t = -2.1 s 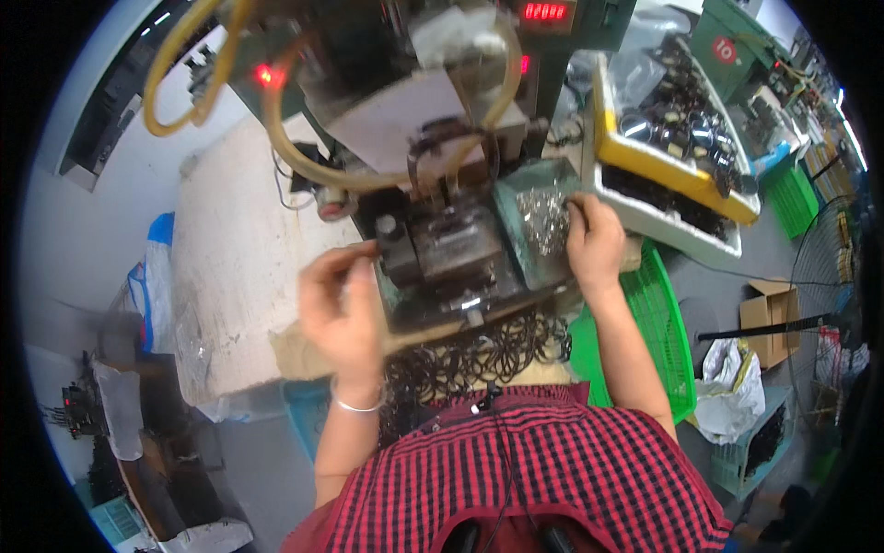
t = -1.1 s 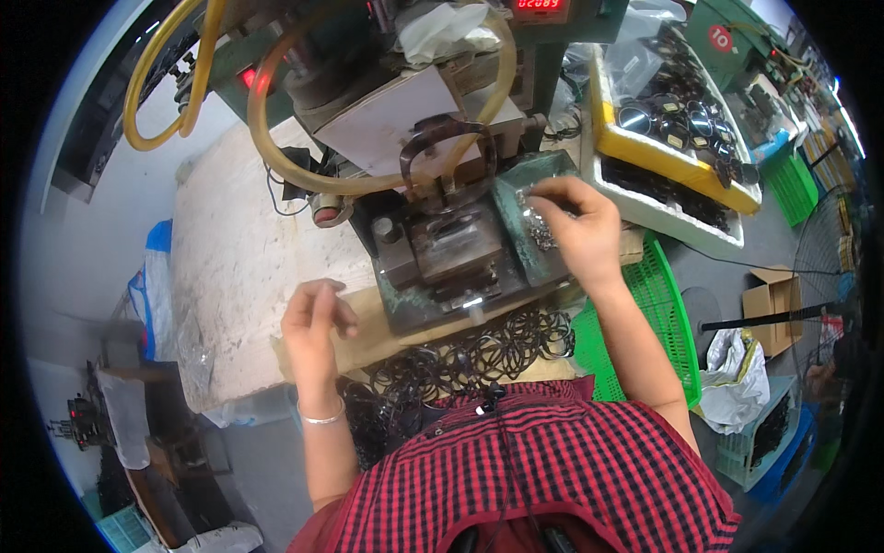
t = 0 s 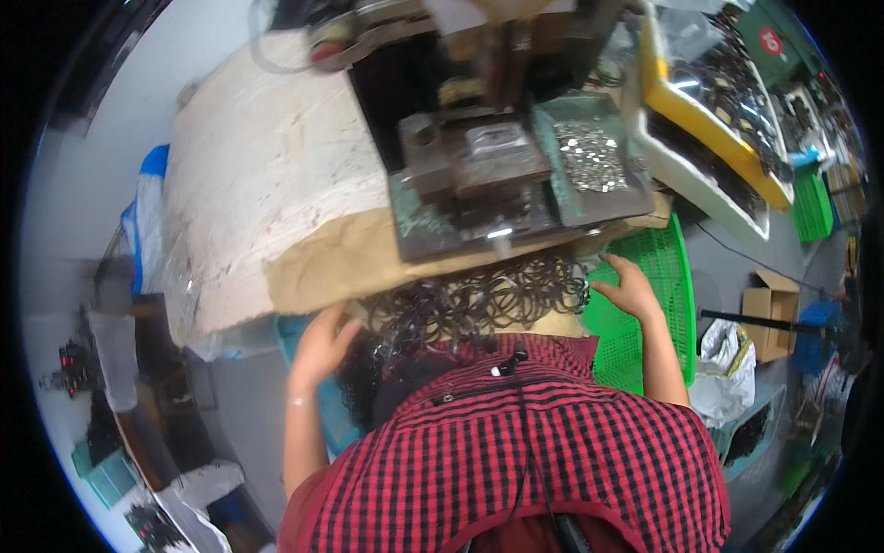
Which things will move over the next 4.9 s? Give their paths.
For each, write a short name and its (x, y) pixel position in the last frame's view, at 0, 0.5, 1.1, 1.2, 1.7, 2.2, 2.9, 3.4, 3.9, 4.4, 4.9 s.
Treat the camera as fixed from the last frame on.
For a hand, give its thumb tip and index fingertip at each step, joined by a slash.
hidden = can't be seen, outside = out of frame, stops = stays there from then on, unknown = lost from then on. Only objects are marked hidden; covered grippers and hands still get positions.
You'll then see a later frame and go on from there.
pile of black eyeglass frames: (470, 304) (431, 305) (350, 375) (338, 342) stops
wooden stool with navy and maroon cushions: hidden hidden hidden hidden hidden hidden hidden hidden (604, 430) (548, 402) (535, 399)
large yellowish paper sheet: (401, 270) (401, 270) (401, 270) (401, 270) (443, 272) (469, 272) (474, 266) (475, 275) (480, 252) stops
left hand: (357, 321)/(347, 305) (374, 274)/(383, 259) (317, 357)/(309, 349) (332, 348)/(324, 334) (384, 392)/(381, 377) (463, 300)/(466, 287) (510, 312)/(511, 300) (532, 302)/(534, 290) (447, 269)/(444, 267) (561, 313)/(565, 302) (533, 299)/(531, 293)
right hand: (597, 282)/(606, 257) (484, 298)/(498, 259) (358, 401)/(349, 378) (386, 375)/(377, 352) (441, 270)/(439, 249) (514, 305)/(516, 300) (549, 300)/(549, 296) (612, 196)/(611, 187) (688, 258)/(688, 249) (516, 437)/(519, 430) (517, 438)/(522, 431)

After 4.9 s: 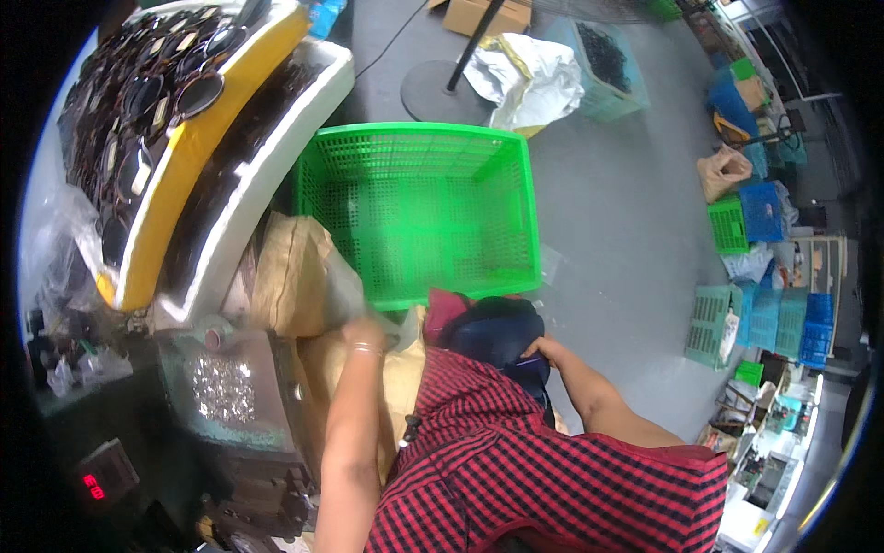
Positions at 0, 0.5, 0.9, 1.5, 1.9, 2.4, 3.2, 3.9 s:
pile of black eyeglass frames: (413, 493) (413, 493) (413, 493) (413, 493) (413, 493) (434, 443) (448, 433) (445, 437)
light blue plastic basket: (418, 515) (418, 515) (418, 515) (418, 515) (418, 515) (451, 450) (464, 424) (461, 441)
wooden stool with navy and maroon cushions: (490, 336) (553, 349) (607, 342) (641, 283) (631, 316) stops
dark eyeglass frame: (364, 316) (364, 316) (385, 360) (544, 317) (509, 349) (413, 396) (418, 422) (424, 449)
left hand: (383, 335)/(377, 331) (419, 352)/(418, 341) (376, 392)/(367, 385) (521, 321)/(519, 324) (548, 371)/(536, 374) (542, 417)/(540, 401) (572, 439)/(582, 430) (557, 418)/(562, 410)
right hand: (526, 358)/(523, 342) (592, 359)/(594, 344) (645, 325)/(644, 322) (631, 254)/(624, 239) (501, 326)/(498, 329) (417, 373)/(406, 364) (400, 389)/(381, 383) (441, 440)/(419, 444)

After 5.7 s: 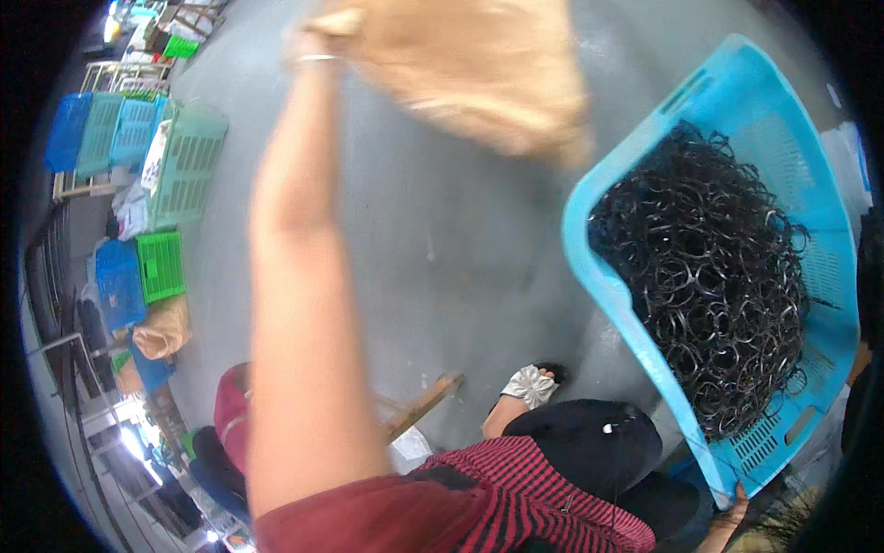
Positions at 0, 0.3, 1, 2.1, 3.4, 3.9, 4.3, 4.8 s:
pile of black eyeglass frames: (711, 283) (744, 273) hidden hidden hidden (749, 154) (749, 154) hidden
light blue plastic basket: (725, 270) (727, 262) (748, 206) (727, 193) (671, 181) (715, 195) stops
flat tan sack: (470, 69) (185, 273) (244, 277) (244, 277) (244, 277) (244, 277) hidden hidden
small black magnet: hidden hidden hidden (352, 217) (431, 245) (659, 305) (643, 302) hidden
left hand: (320, 46)/(311, 48) (120, 322)/(117, 331) (354, 217)/(353, 217) (337, 199)/(340, 205) (422, 227)/(424, 239) (666, 292)/(663, 294) (656, 281)/(644, 290) (577, 375)/(581, 364)
right hand: (741, 483)/(738, 476) (757, 479)/(756, 470) unknown

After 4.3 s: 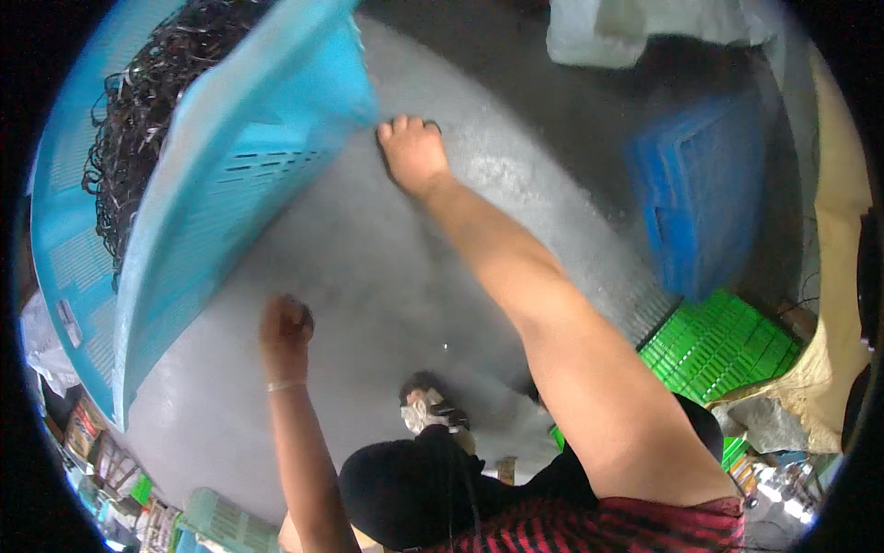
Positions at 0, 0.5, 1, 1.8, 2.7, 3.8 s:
small black magnet: (303, 318) hidden hidden (484, 318) hidden (535, 338)
left hand: (277, 299)/(289, 315) (431, 349)/(420, 340) (418, 326)/(414, 325) (610, 228)/(634, 211) (611, 205)/(620, 198) (602, 292)/(600, 282)
right hand: (392, 145)/(395, 133) (493, 281)/(495, 292) (450, 339)/(443, 348) (514, 299)/(503, 294) (570, 300)/(557, 305) (560, 330)/(551, 326)

